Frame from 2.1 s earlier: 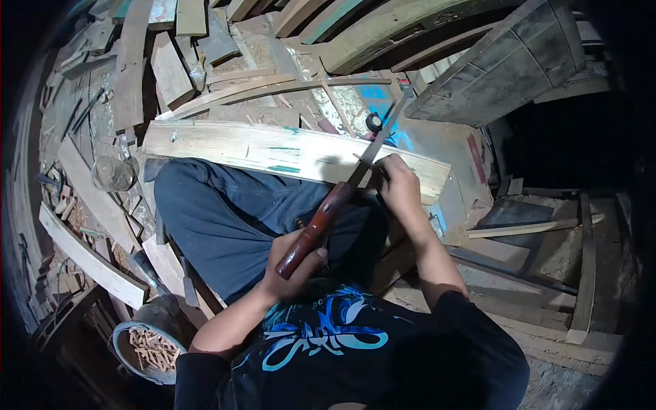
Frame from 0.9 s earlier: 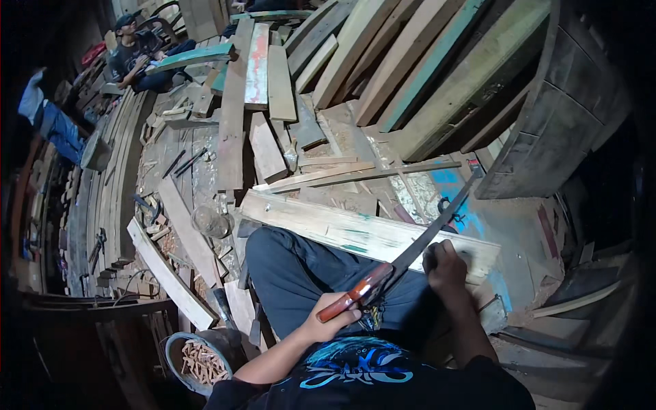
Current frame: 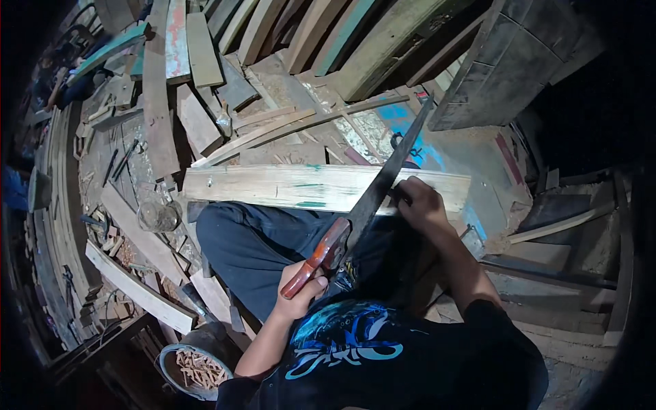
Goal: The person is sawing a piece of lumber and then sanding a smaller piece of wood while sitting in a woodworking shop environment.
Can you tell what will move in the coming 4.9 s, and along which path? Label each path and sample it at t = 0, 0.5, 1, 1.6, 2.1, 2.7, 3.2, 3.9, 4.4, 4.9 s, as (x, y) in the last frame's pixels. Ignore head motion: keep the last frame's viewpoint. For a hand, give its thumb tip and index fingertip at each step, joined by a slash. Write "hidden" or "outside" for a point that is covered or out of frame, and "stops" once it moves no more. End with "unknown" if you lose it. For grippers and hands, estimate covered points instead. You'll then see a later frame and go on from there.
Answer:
hand saw with reddish-brown wooden handle: (365, 210) (374, 210) (375, 208) (386, 186) (358, 204) (373, 207) (376, 198) (361, 198) (385, 198) (385, 203)
left hand: (323, 281)/(317, 287) (340, 281)/(337, 278) (341, 284)/(337, 282) (356, 261)/(349, 262) (320, 291)/(313, 294) (336, 286)/(329, 287) (340, 279)/(330, 281) (321, 288)/(310, 287) (346, 285)/(344, 276) (347, 285)/(345, 276)

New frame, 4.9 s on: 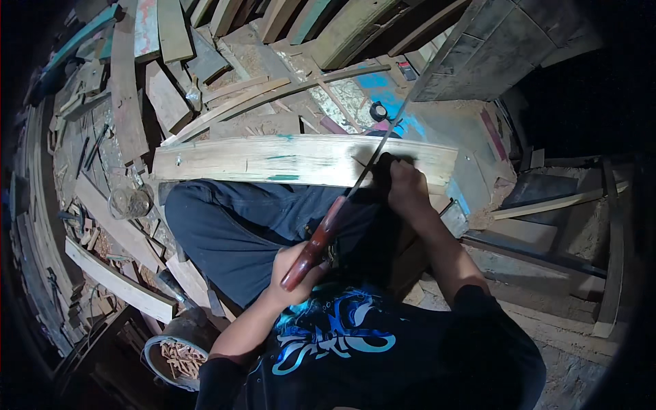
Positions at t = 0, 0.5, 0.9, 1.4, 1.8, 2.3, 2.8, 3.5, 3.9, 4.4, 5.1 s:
hand saw with reddish-brown wooden handle: (364, 174) (361, 173) (356, 177) (360, 169) (357, 177) (323, 197) (99, 273) (146, 258) (148, 252) (143, 253) (101, 281)
small wooden peg: (364, 164) (362, 162) (362, 161) (366, 161) (370, 161) (375, 160) (372, 161) (395, 169) (400, 172) (379, 156) (374, 156)
left hand: (325, 264)/(322, 255) (311, 266)/(303, 267) (306, 267)/(296, 268) (312, 257)/(303, 257) (303, 269)/(298, 267) (263, 295)/(263, 290) (138, 312)/(142, 312) (187, 284)/(177, 284) (201, 272)/(186, 274) (199, 272)/(185, 272) (125, 313)/(124, 308)
right hand: (393, 178)/(389, 171) (387, 176)/(387, 169) (392, 178)/(389, 170) (388, 180)/(388, 171) (389, 181)/(385, 166) (389, 169)/(387, 160) (390, 163)/(392, 160) (404, 168)/(414, 173) (410, 172)/(417, 179) (401, 159)/(404, 158) (387, 162)/(389, 162)

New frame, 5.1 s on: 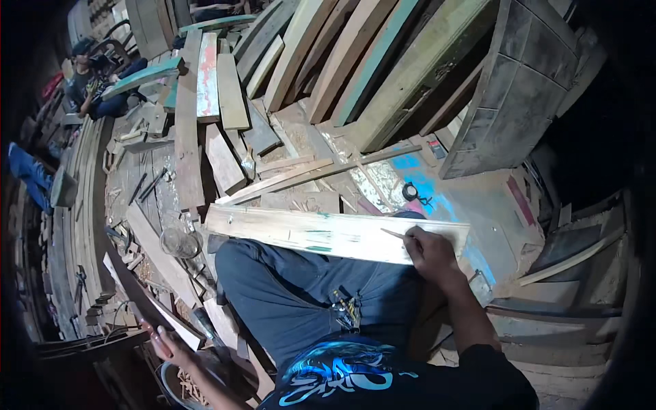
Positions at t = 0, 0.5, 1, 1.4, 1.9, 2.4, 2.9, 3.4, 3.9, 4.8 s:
hand saw with reddish-brown wooden handle: (138, 297) (328, 228) (381, 261) (373, 254) (368, 254) (370, 256) (371, 258) (375, 260) (373, 255) hidden
left hand: (154, 330)/(154, 325) (301, 317)/(298, 309) (357, 335)/(348, 331) (355, 332)/(347, 325) (353, 335)/(346, 330) (350, 332)/(341, 333) (337, 331)/(337, 321) (341, 336)/(335, 333) (332, 330)/(328, 331) unknown
right hand: (405, 239)/(408, 239) (391, 239)/(399, 236) (398, 242)/(402, 237) (392, 240)/(401, 237) (395, 239)/(403, 234) (396, 246)/(401, 243) (402, 248)/(404, 240) (393, 246)/(399, 243) stops

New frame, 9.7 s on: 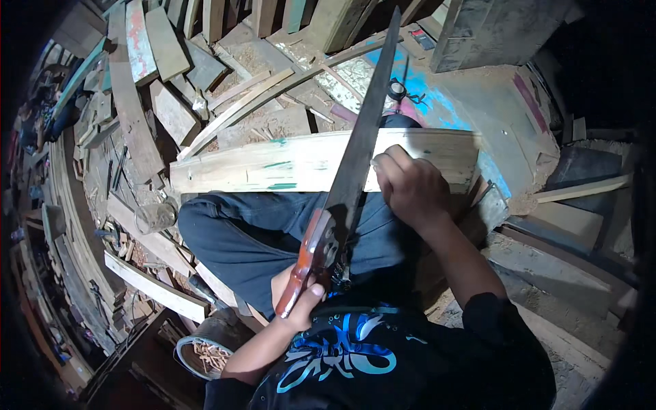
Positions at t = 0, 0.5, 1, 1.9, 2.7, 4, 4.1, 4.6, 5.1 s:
hand saw with reddish-brown wooden handle: (351, 176) (354, 165) (285, 160) (355, 161) (355, 163) (355, 168) (358, 167) (365, 157) (346, 173)
small wooden peg: (373, 162) (374, 161) (367, 152) (376, 154) (377, 152) (365, 152) (362, 150) (362, 150) (373, 153)
left hand: (320, 280)/(317, 281) (329, 266)/(323, 268) (275, 285)/(276, 274) (332, 270)/(322, 267) (325, 272)/(315, 272) (327, 279)/(322, 263) (331, 271)/(325, 262) (338, 261)/(329, 258) (309, 283)/(306, 275)
right hand: (377, 166)/(382, 164) (379, 165)/(383, 163) (381, 160)/(383, 153) (384, 160)/(391, 156) (381, 158)/(387, 156) (377, 159)/(383, 156) (377, 158)/(383, 156) (380, 160)/(388, 158) (378, 154)/(383, 150)

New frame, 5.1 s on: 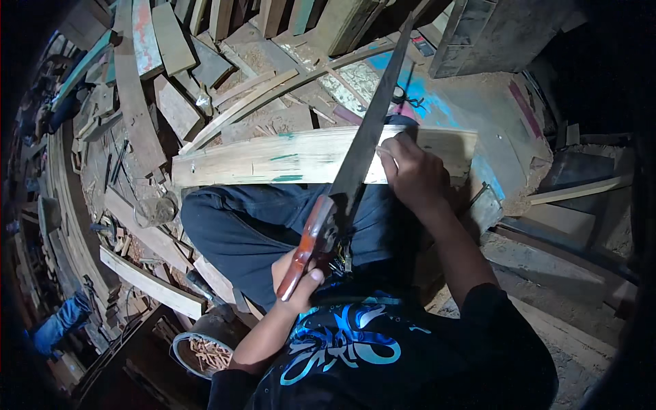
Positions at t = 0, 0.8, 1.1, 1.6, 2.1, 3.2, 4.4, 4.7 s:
hand saw with reddish-brown wooden handle: (355, 166) (128, 256) (136, 208) (350, 153) (362, 154) (354, 173) (356, 171) (354, 147)
small wooden peg: (378, 150) (364, 123) (349, 124) (380, 149) (384, 146) (382, 148) (389, 145) (394, 147)
left hand: (317, 270)/(313, 264) (160, 302)/(166, 306) (169, 297)/(161, 283) (322, 242)/(322, 243) (344, 238)/(341, 238) (336, 261)/(339, 246) (337, 251)/(340, 238) (343, 230)/(347, 218)
right hand: (383, 151)/(388, 148) (360, 135)/(360, 137) (359, 140)/(361, 136) (388, 149)/(401, 154) (390, 152)/(409, 161) (390, 147)/(413, 161) stops

